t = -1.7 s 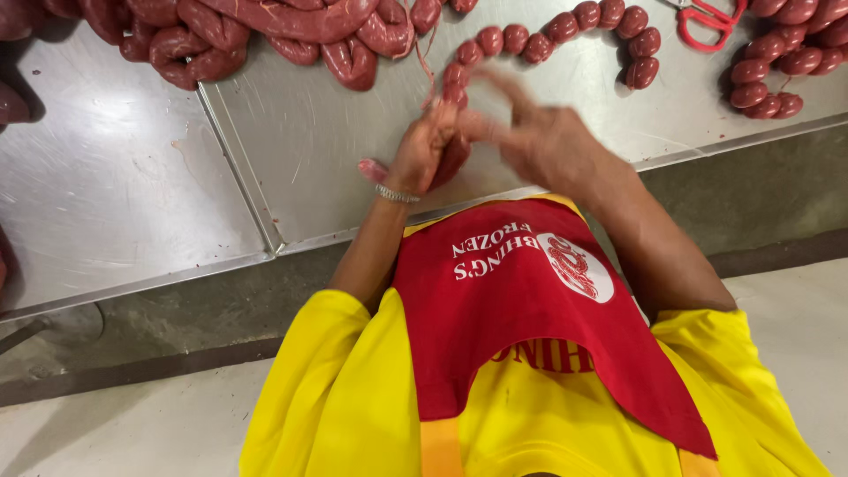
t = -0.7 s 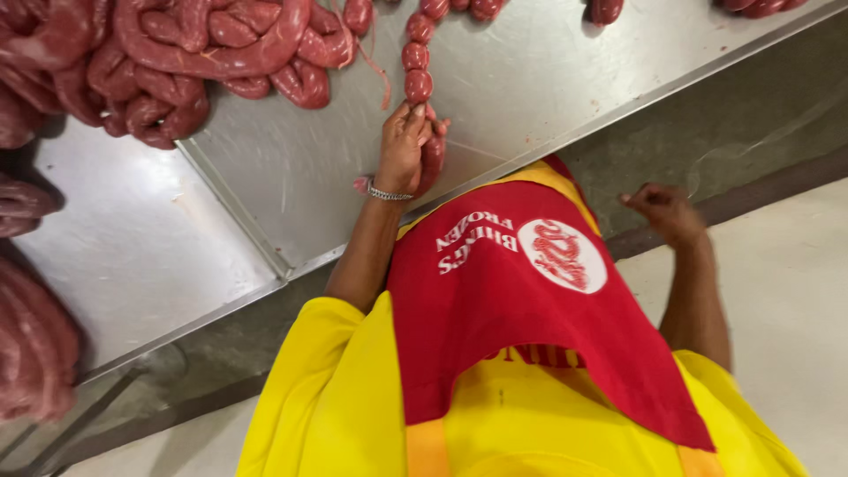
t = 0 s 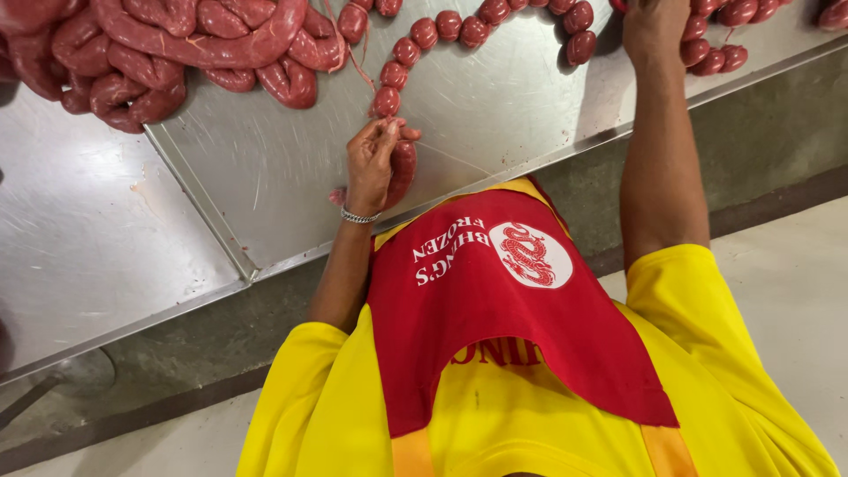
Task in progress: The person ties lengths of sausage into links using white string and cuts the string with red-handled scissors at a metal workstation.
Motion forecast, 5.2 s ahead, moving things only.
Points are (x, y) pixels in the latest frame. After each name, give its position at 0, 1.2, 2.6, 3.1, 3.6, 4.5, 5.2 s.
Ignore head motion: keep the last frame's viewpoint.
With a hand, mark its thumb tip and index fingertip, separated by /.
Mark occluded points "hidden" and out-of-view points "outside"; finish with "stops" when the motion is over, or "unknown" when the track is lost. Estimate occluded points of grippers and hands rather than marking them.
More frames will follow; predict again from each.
red-handled scissors: hidden (490, 167) (627, 49) stops
long chain of tied sausage links: (470, 29) (420, 62) (435, 29) hidden hidden hidden hidden
short sausage length (three links' worth): (399, 172) (418, 162) (353, 161) (349, 171) (361, 159) (442, 134) (436, 150)
white string: (470, 166) (458, 162) (450, 167) (447, 165) (456, 173) (561, 178) (477, 138)
left hand: (394, 125)/(404, 123) (420, 141)/(430, 152) (389, 137)/(400, 142) (387, 137)/(399, 136) (405, 142)/(416, 145) (454, 95)/(463, 106) (472, 122)/(477, 110)

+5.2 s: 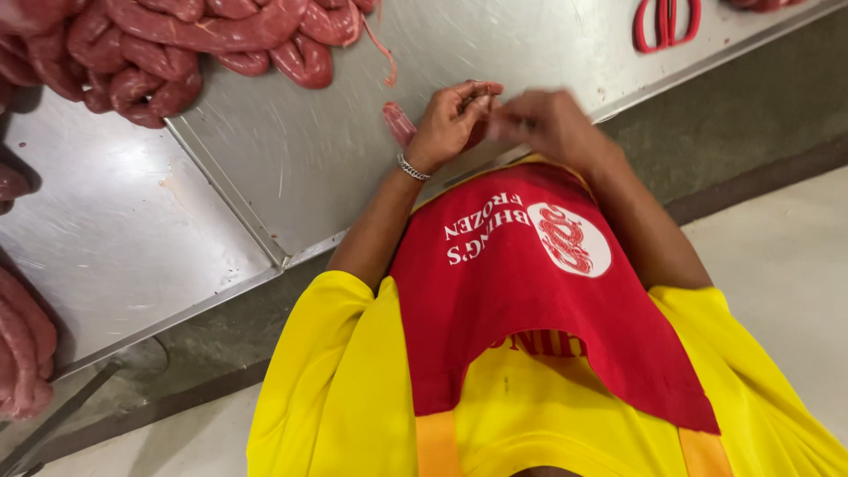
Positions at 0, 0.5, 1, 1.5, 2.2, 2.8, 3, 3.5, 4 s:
short sausage length (three links' worth): (457, 130) (462, 133) (448, 115) (460, 105) (442, 114) (446, 115) (449, 112) (476, 86) (473, 86)
white string: (501, 117) (532, 144) (635, 115) (577, 101) (498, 90) (530, 139) (543, 142) (618, 125) hidden
left hand: (496, 99)/(501, 86) (478, 109)/(487, 113) (497, 128)/(479, 75) (465, 92)/(476, 98) (449, 74)/(453, 105) (445, 82)/(461, 95) (444, 83)/(454, 99) (472, 91)/(488, 61) (481, 69)/(489, 75)
right hand: (496, 143)/(498, 127) (588, 172)/(590, 163) (707, 107)/(705, 98) (638, 92)/(644, 66) (545, 130)/(537, 105) (585, 176)/(584, 174) (607, 185)/(608, 184) (677, 136)/(668, 137) (477, 58)/(459, 24)

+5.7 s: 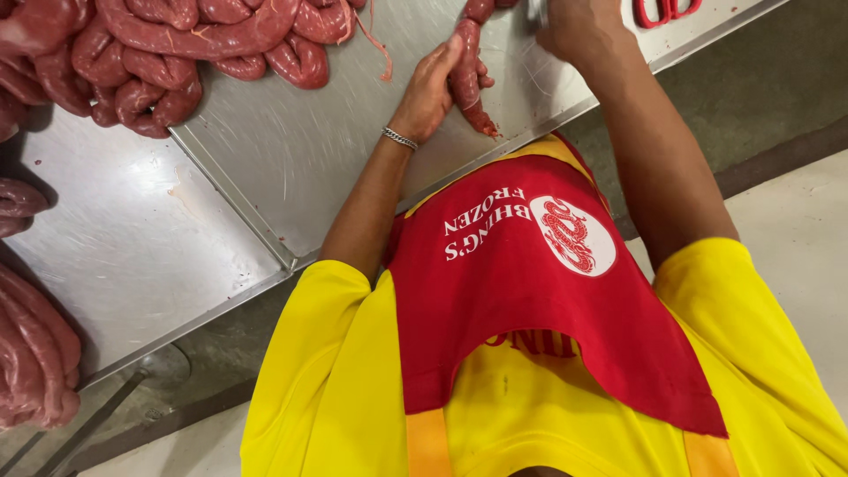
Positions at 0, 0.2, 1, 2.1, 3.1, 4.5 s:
short sausage length (three links' worth): (465, 60) (457, 61) (462, 65) (464, 68) (452, 69) (427, 83)
white string: hidden hidden (580, 144) hidden (601, 123) hidden
left hand: (453, 40)/(477, 49) (470, 58)/(480, 57) (475, 58)/(490, 71) (460, 54)/(467, 72) (457, 50)/(460, 69) (441, 48)/(463, 43)

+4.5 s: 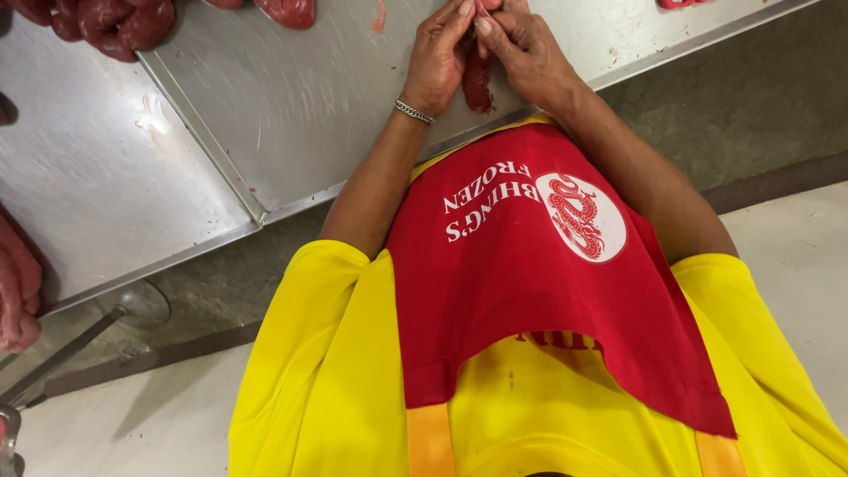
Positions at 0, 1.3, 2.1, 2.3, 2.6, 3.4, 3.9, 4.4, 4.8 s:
short sausage length (three links' worth): (477, 33) (327, 43) (327, 43) (327, 43) (327, 43) hidden hidden hidden hidden
sausage end scrap with loose meat: (477, 82) (470, 53) outside outside (517, 1) outside outside outside hidden
left hand: (466, 7)/(491, 5) (341, 150)/(339, 137) (395, 249)/(399, 250) (385, 255)/(389, 255) (367, 261)/(373, 261) (310, 254)/(317, 251) (220, 218)/(230, 218) outside outside
right hand: (481, 24)/(488, 57) (472, 75)/(462, 52) outside outside outside outside outside outside unknown

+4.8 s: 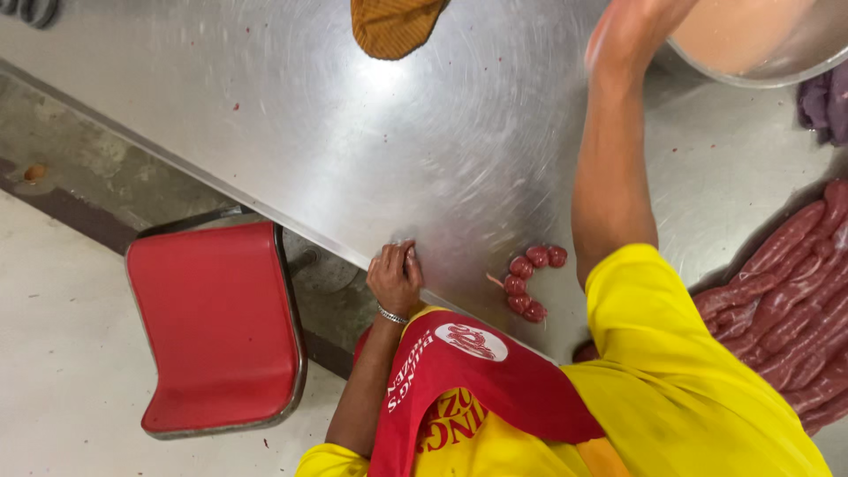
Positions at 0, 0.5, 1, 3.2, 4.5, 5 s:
short chain of six sausage links: (525, 272) (525, 272) (525, 272) (543, 233) hidden hidden
left hand: (408, 249)/(411, 241) (419, 235)/(419, 226) (445, 241)/(440, 239) (476, 165)/(462, 152) unknown
right hand: outside (583, 69)/(593, 52) (645, 279)/(648, 269) (653, 464)/(652, 456) (723, 414)/(719, 411) (762, 381)/(755, 380)

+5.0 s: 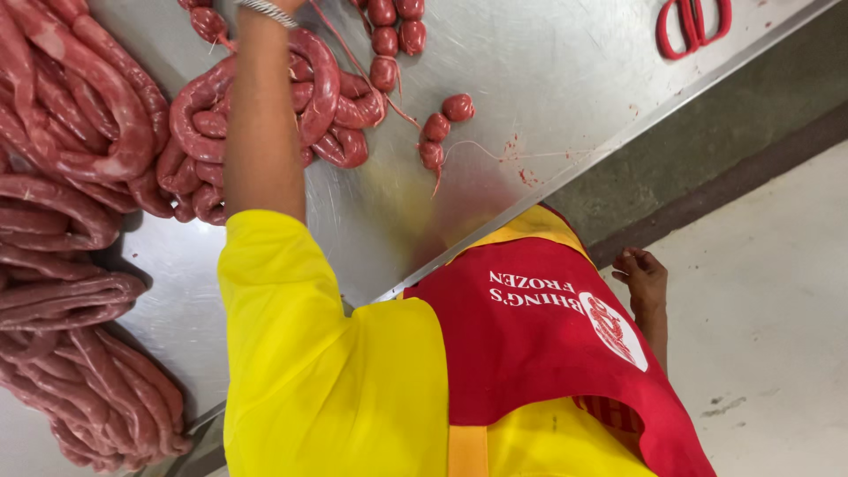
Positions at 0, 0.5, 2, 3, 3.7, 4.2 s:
short sausage length (three links' worth): (439, 127) (439, 127) (378, 189) (300, 202) stops
white string: (484, 151) (484, 151) (439, 242) (362, 224) (371, 234) (377, 241)
blue-grey cloth: hidden hidden hidden hidden (386, 210) (373, 149)
right hand: (624, 249)/(623, 247) (676, 208)/(678, 200) (750, 106)/(760, 86) outside (392, 226)/(379, 208) (380, 184)/(374, 160)

